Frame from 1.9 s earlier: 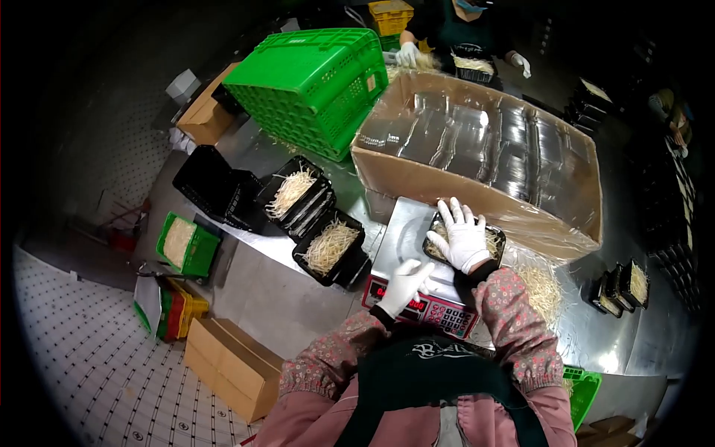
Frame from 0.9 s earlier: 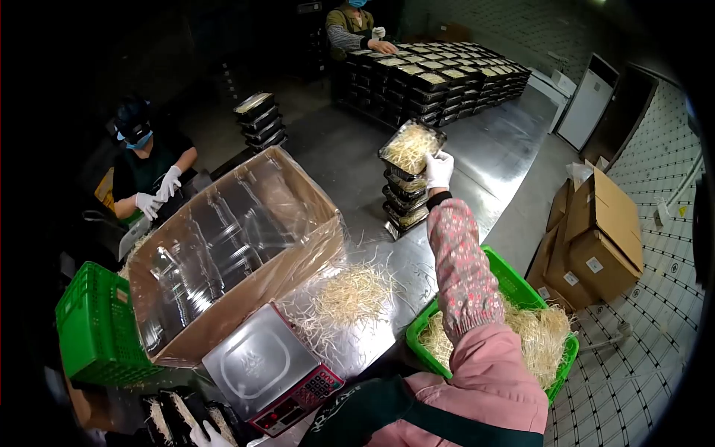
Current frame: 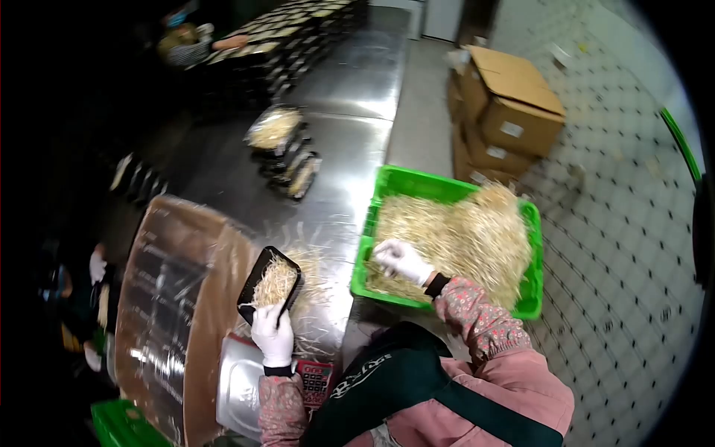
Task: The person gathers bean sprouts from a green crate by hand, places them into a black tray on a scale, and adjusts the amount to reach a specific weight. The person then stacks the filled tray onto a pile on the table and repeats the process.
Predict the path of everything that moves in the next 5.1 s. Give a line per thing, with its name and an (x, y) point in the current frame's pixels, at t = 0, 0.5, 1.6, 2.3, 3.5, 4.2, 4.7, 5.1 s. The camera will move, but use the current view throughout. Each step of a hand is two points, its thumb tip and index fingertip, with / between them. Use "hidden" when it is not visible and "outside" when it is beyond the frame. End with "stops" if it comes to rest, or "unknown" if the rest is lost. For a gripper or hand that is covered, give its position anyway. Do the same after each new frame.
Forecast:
black tray of bean sprouts: (270, 285) (301, 271) (298, 272) (298, 272) (298, 272) (297, 277) (300, 300) (252, 378)
handful of bean sprouts: hidden hidden hidden hidden (412, 238) (406, 264) (347, 266) (250, 385)
left hand: (283, 313)/(282, 304) (308, 300)/(303, 285) (412, 280)/(415, 235) (414, 284)/(417, 259) (385, 275)/(388, 258) (273, 292)/(271, 294) (283, 316)/(263, 308) (248, 401)/(236, 389)
right hand: (378, 256)/(376, 252) (475, 252)/(503, 226) (444, 270)/(439, 235) (422, 269)/(416, 237) (412, 253)/(412, 219) (409, 273)/(408, 243) (371, 261)/(348, 244) (260, 384)/(229, 381)

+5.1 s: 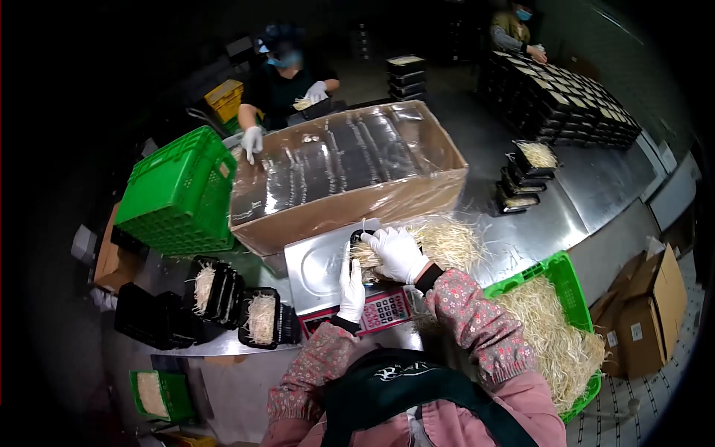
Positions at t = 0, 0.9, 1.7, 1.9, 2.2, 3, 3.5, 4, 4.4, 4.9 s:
black tray of bean sprouts: (378, 255) (357, 253) (357, 252) (355, 251) (356, 248) (349, 261) (342, 264) (353, 247) (356, 247) (359, 246)
handful of bean sprouts: (374, 255) (365, 249) (360, 248) (364, 246) (361, 243) (358, 259) (351, 259) (357, 251) (363, 247) (370, 241)
left hand: (353, 261)/(351, 247) (348, 257)/(345, 238) (355, 259)/(340, 231) (362, 265)/(351, 238) (360, 265)/(337, 234) (346, 264)/(342, 250) (338, 268)/(331, 251) (353, 258)/(344, 236) (368, 258)/(358, 235) (375, 259)/(358, 233)
right hand: (379, 263)/(368, 236) (393, 239)/(390, 238) (389, 259)/(372, 220) (389, 245)/(394, 241) (415, 205)/(413, 206) (361, 239)/(355, 223) (383, 215)/(383, 213) (359, 251)/(347, 241) (351, 255)/(356, 232) (394, 171)/(389, 158)

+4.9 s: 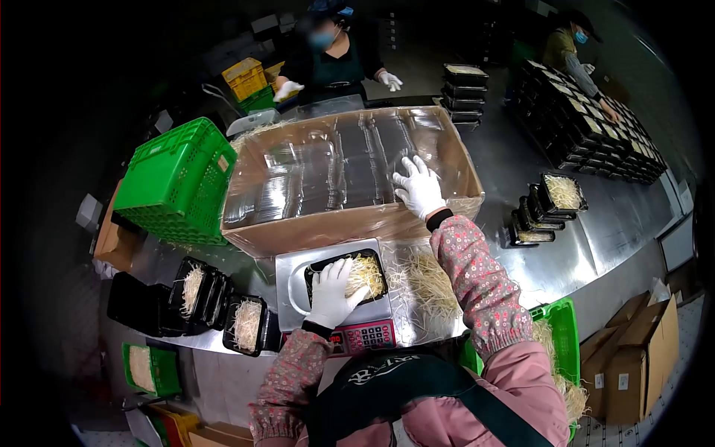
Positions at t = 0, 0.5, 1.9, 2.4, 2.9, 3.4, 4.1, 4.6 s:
black tray of bean sprouts: (346, 280) (340, 283) (348, 283) (407, 284) (581, 174) (573, 184) stops
black tray of bean sprouts: (246, 325) (246, 325) (246, 325) (246, 325) (246, 325) (246, 325) (246, 325) (243, 307)
clear plastic lid: (413, 170) (356, 219) (348, 281) (405, 281) (582, 172) (575, 181) (583, 182) (579, 186)
handful of bean sprouts: (360, 277) (340, 283) (348, 284) (412, 284) (582, 172) (574, 182) hidden hidden
left hand: (364, 291)/(349, 261) (250, 257)/(271, 241) (321, 315)/(322, 313) (370, 291)/(362, 285) (415, 259)/(416, 246) (352, 282)/(355, 274) (294, 315)/(287, 307) (257, 322)/(255, 319)
right hand: (400, 192)/(396, 176) (372, 230)/(365, 222) (381, 290)/(390, 283) (452, 287)/(457, 269) (586, 184)/(586, 188) (590, 186)/(593, 199) (583, 177)/(583, 164) (563, 239)/(564, 226)

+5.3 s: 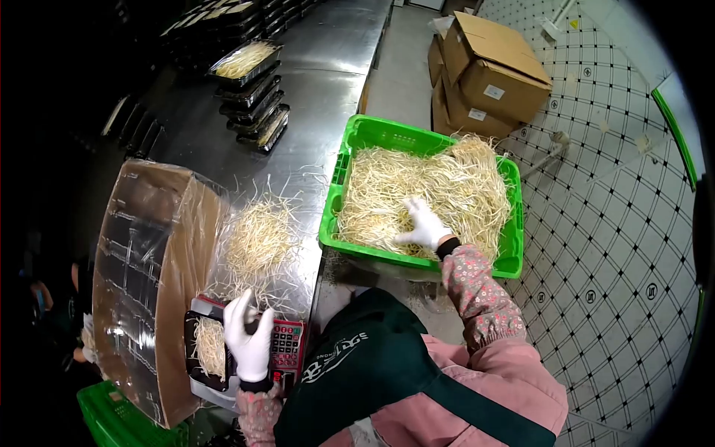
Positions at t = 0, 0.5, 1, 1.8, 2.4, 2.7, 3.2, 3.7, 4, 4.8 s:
black tray of bean sprouts: (208, 348) (208, 348) (207, 345) (197, 354) (198, 362) (204, 357) (202, 358) (197, 367) (198, 359) (195, 354)
handful of bean sprouts: (402, 218) (378, 206) (371, 199) (195, 334) (198, 362) (203, 346) (201, 347) (200, 365) (198, 346) (201, 343)
left hand: (270, 315)/(249, 293) (296, 249)/(286, 229) (197, 372)/(186, 364) (206, 361)/(182, 356) (180, 410)/(168, 412) (216, 356)/(190, 350) (216, 352)/(190, 348) (218, 365)/(174, 366) (216, 349)/(189, 344) (221, 357)/(192, 349)
right hand: (397, 239)/(405, 198) (383, 229)/(379, 189) (368, 210)/(372, 184) (219, 365)/(195, 357) (188, 314)/(151, 295) (219, 327)/(187, 322) (172, 310)/(170, 303) (208, 353)/(193, 349) (213, 323)/(207, 317) (206, 358)/(201, 348)

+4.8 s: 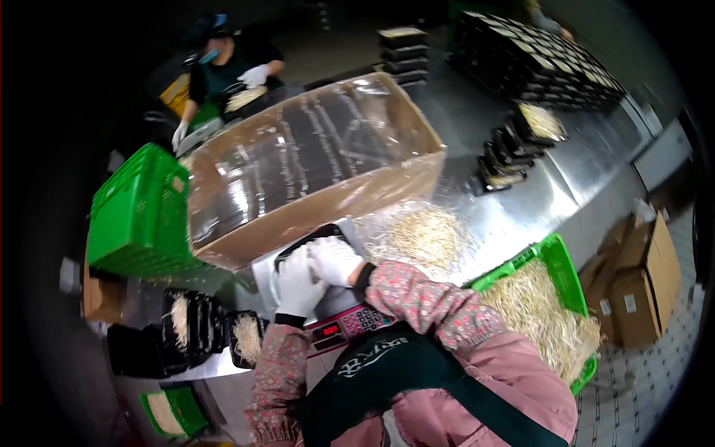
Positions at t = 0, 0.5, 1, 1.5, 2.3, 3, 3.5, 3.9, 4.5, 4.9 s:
black tray of bean sprouts: (313, 255) (321, 259) (321, 261) (314, 268) (311, 259) (316, 262) (315, 265) (309, 270) (320, 270) (320, 271)
clear plastic lid: hidden hidden hidden hidden hidden hidden (334, 164) (304, 252) (320, 268) (320, 268)
handful of bean sprouts: (329, 255) (331, 255) (325, 258) (321, 269) (326, 262) (331, 255) (324, 259) (310, 271) (320, 270) (320, 271)
left hand: (323, 276)/(312, 248) (331, 272)/(307, 246) (325, 275)/(292, 248) (312, 272)/(299, 252) (325, 271)/(314, 247) (332, 266)/(318, 242) (325, 269)/(300, 240) (273, 272)/(269, 260) (282, 269)/(283, 265) (300, 304)/(299, 301)
right hand: (311, 264)/(313, 253) (420, 251)/(425, 228) (402, 227)/(402, 218) (323, 261)/(317, 248) (310, 271)/(320, 236) (337, 180)/(327, 144) (334, 171)/(321, 159) (351, 265)/(331, 220) (326, 233)/(326, 233) (354, 266)/(361, 258)

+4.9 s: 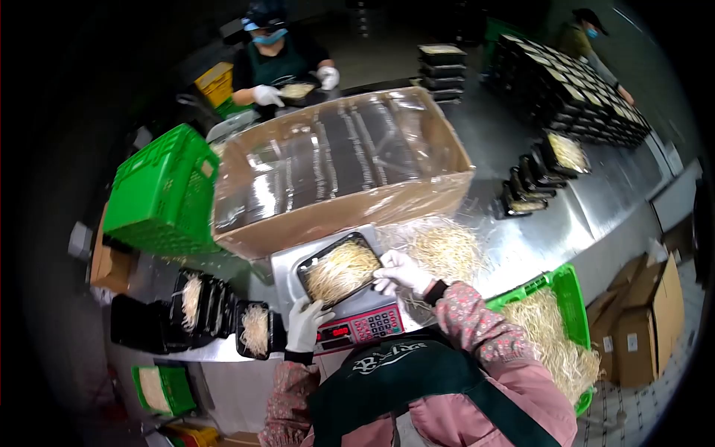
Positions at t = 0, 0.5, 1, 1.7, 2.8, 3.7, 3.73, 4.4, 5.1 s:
black tray of bean sprouts: (341, 272) (419, 273) (536, 235) stops
black tray of bean sprouts: (254, 330) (254, 330) (254, 330) (255, 326) (236, 269) (343, 257) stops
clear plastic lid: (341, 269) (420, 271) (537, 232) stops
handful of bean sprouts: (341, 272) (420, 273) (537, 233) stops
left hand: (315, 302)/(315, 299) (372, 280)/(367, 272) (389, 257)/(393, 245) (270, 330)/(255, 327) (250, 300)/(244, 294) (415, 295)/(420, 289) (425, 298)/(431, 292) (530, 323)/(541, 302) (516, 341)/(517, 333)
right hand: (374, 271)/(381, 265) (443, 267)/(439, 248) (539, 244)/(539, 248) (494, 234)/(496, 227) (396, 238)/(410, 217) (549, 364)/(579, 361) (551, 363)/(578, 360) (551, 352)/(573, 328) (538, 359)/(539, 350)

